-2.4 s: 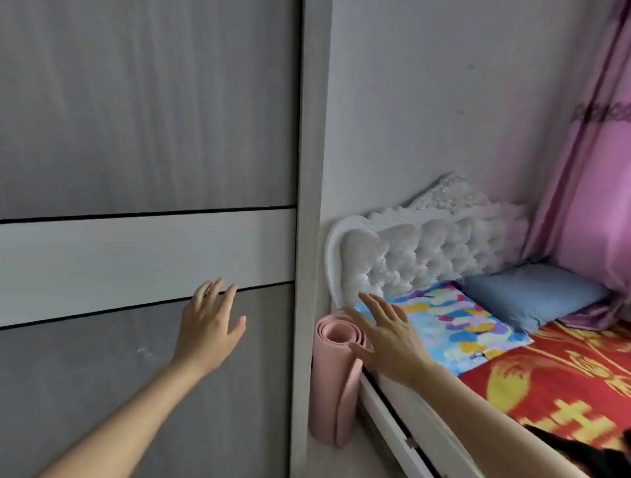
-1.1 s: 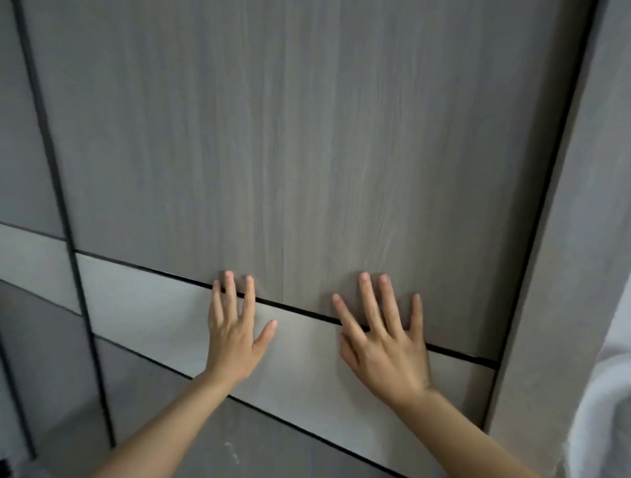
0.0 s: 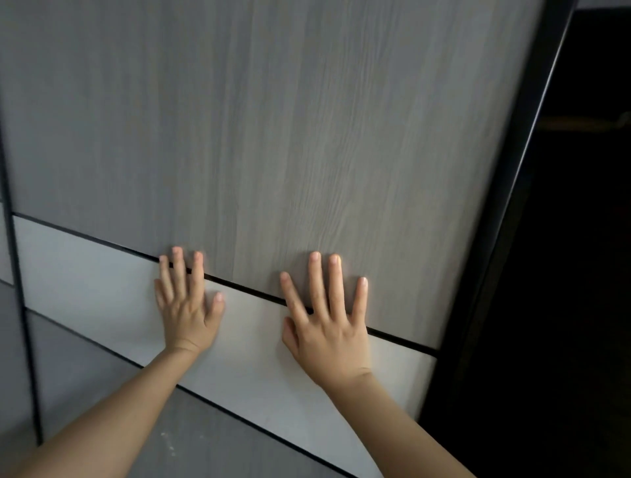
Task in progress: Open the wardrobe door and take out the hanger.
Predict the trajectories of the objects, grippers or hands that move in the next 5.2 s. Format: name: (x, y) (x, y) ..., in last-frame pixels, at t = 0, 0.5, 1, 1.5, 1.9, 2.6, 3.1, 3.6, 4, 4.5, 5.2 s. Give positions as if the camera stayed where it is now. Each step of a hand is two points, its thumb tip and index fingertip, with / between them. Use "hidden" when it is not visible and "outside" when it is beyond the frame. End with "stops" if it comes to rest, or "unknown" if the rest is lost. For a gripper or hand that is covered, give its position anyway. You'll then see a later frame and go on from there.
grey sliding wardrobe door: (246, 217) (133, 174) (41, 159) outside outside outside outside outside outside hidden hidden
pale pink hanger: hidden hidden hidden hidden (189, 163) (189, 163) (193, 151) (194, 152) (248, 160) (382, 182) (407, 181)
bunch of colourful hangers: hidden hidden (243, 173) (243, 173) (243, 173) (231, 160) (212, 153) (208, 149) (254, 152) (411, 174) (529, 198)
left hand: (221, 287)/(198, 258) (144, 250)/(136, 239) (104, 245)/(93, 227) (130, 253)/(128, 246) (141, 250)/(88, 220) (117, 243)/(76, 216) (99, 225)/(78, 232) (82, 232)/(68, 216) (149, 231)/(150, 223) (247, 237)/(249, 251) (465, 202)/(443, 220)
right hand: (299, 307)/(294, 268) (239, 305)/(223, 267) (197, 296)/(185, 261) (142, 228)/(126, 207) (308, 141)/(351, 135) (212, 145)/(212, 163) (166, 150)/(200, 168) (194, 154)/(200, 157) (249, 152)/(267, 158) (421, 176)/(417, 172) (555, 219)/(558, 225)

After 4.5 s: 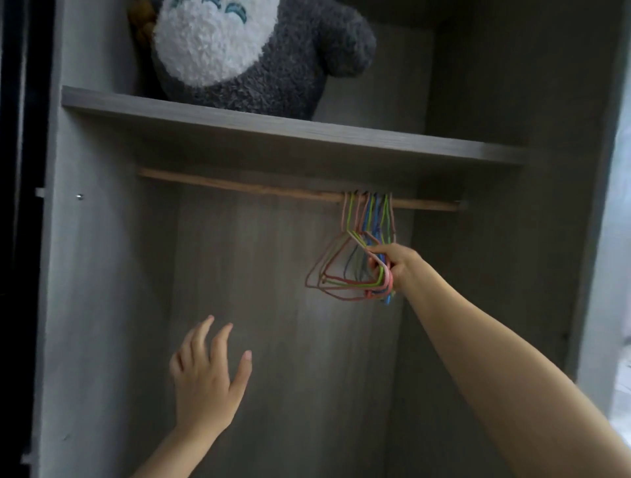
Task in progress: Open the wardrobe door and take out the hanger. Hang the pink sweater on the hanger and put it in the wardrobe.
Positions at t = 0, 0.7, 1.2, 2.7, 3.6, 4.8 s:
pale pink hanger: (345, 261) (353, 255) (371, 265) (358, 277) hidden hidden
bunch of colourful hangers: (370, 256) (438, 265) (436, 265) (431, 272) hidden hidden
left hand: (248, 334)/(228, 342) (399, 269)/(381, 281) (418, 273)/(424, 280) (342, 341)/(334, 368) unknown
right hand: (369, 253)/(370, 252) (452, 276)/(456, 281) (456, 278)/(462, 269) (372, 278)/(387, 280) unknown

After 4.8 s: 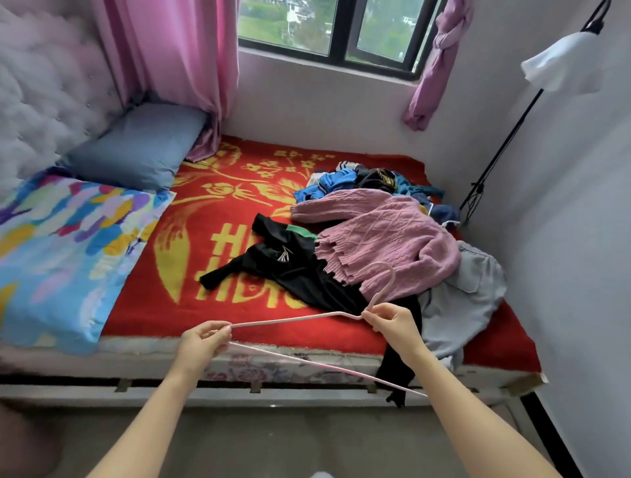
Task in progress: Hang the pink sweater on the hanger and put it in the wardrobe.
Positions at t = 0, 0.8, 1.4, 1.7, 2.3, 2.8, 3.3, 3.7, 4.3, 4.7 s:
pale pink hanger: (335, 340) (351, 279) (355, 275) (355, 277) (340, 272) stops
pink knitted sweater: (385, 241) (385, 241) (385, 241) (392, 242) (397, 217) (372, 176) (282, 190) (272, 232) (276, 234) (277, 236)
left hand: (229, 331)/(232, 329) (321, 252)/(314, 249) (361, 233)/(361, 233) (361, 237)/(362, 237) (367, 213)/(368, 212) (316, 183)/(317, 182) (214, 197)/(217, 200) (226, 247)/(227, 251) (242, 261)/(226, 259) (249, 263)/(238, 258)
right hand: (361, 315)/(362, 318) (408, 260)/(411, 263) (426, 266)/(440, 280) (419, 270)/(422, 278) (455, 191)/(457, 194) (385, 116)/(382, 111) (272, 166)/(273, 168) (284, 244)/(283, 241) (291, 249)/(291, 248) (265, 242)/(271, 245)

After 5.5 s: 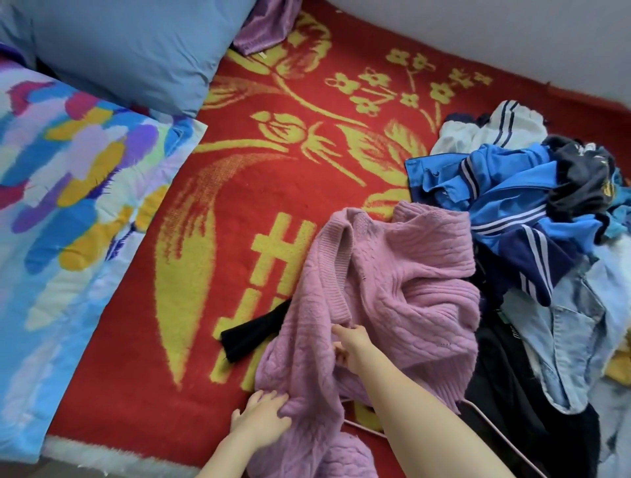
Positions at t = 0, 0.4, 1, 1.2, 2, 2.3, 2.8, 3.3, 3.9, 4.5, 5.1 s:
pale pink hanger: (483, 429) (483, 429) (483, 429) (483, 429) (483, 429) (483, 429) (483, 429) (445, 426) (450, 426) (501, 389) outside
pink knitted sweater: (365, 315) (360, 325) (485, 409) outside outside (285, 464) (308, 430) (332, 404) (340, 414) outside hidden
left hand: (288, 412)/(287, 386) (281, 423)/(284, 394) (324, 293)/(287, 246) (425, 348)/(337, 196) unknown
right hand: (325, 328)/(335, 328) (322, 320)/(324, 323) outside unknown

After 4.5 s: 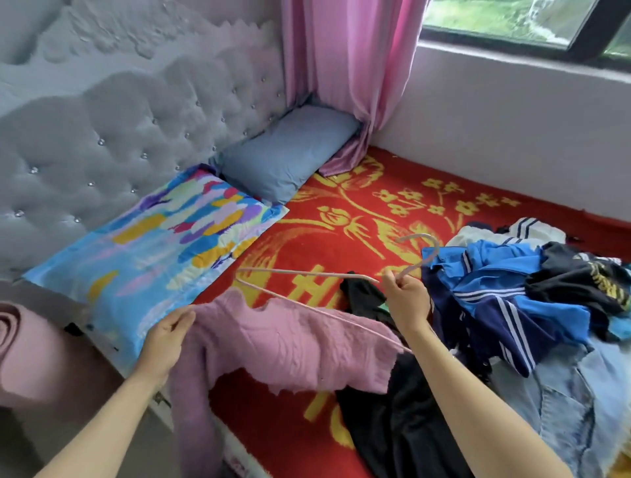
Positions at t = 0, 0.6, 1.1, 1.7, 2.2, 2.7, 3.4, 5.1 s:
pale pink hanger: (355, 296) (236, 210) (228, 184) (156, 218) (122, 191) (133, 211) (40, 172) outside
pink knitted sweater: (276, 350) (173, 302) (142, 247) (145, 274) (138, 279) (147, 293) (134, 291) (85, 238)
left hand: (193, 314)/(202, 311) (145, 185)/(151, 186) (155, 114)/(156, 118) (146, 172)/(157, 178) (124, 182)/(122, 186) (134, 214)/(126, 210) (180, 202)/(179, 195) (2, 124)/(49, 135)
right hand: (386, 272)/(397, 298) (373, 185)/(376, 211) (394, 188)/(386, 214) (333, 217)/(333, 245) (296, 179)/(293, 205) (285, 196)/(274, 213) (192, 171)/(201, 202) (249, 189)/(251, 198)

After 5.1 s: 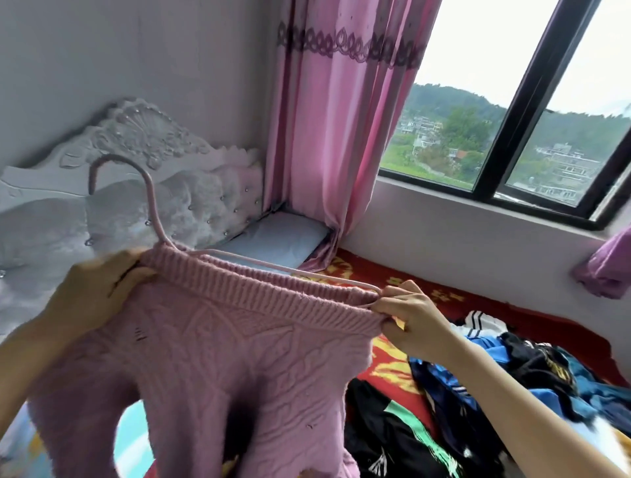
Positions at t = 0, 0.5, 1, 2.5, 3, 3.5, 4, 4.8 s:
pale pink hanger: (202, 266) (269, 276) (226, 215) (261, 213) (271, 219) (311, 207) (329, 211) (289, 223)
pink knitted sweater: (222, 370) (265, 395) (267, 355) (298, 349) (291, 340) (303, 332) (327, 342) (270, 352)
left hand: (163, 260)/(168, 262) (250, 269)/(237, 262) (198, 219)/(187, 228) (234, 227)/(233, 217) (203, 236)/(213, 248) (252, 203)/(266, 219) (272, 198)/(277, 204) (179, 234)/(180, 245)
right hand: (383, 316)/(373, 321) (346, 281)/(339, 293) (366, 266)/(358, 235) (396, 264)/(412, 253) (403, 249)/(429, 261) (400, 249)/(395, 234) (394, 259)/(384, 247) (290, 236)/(323, 243)

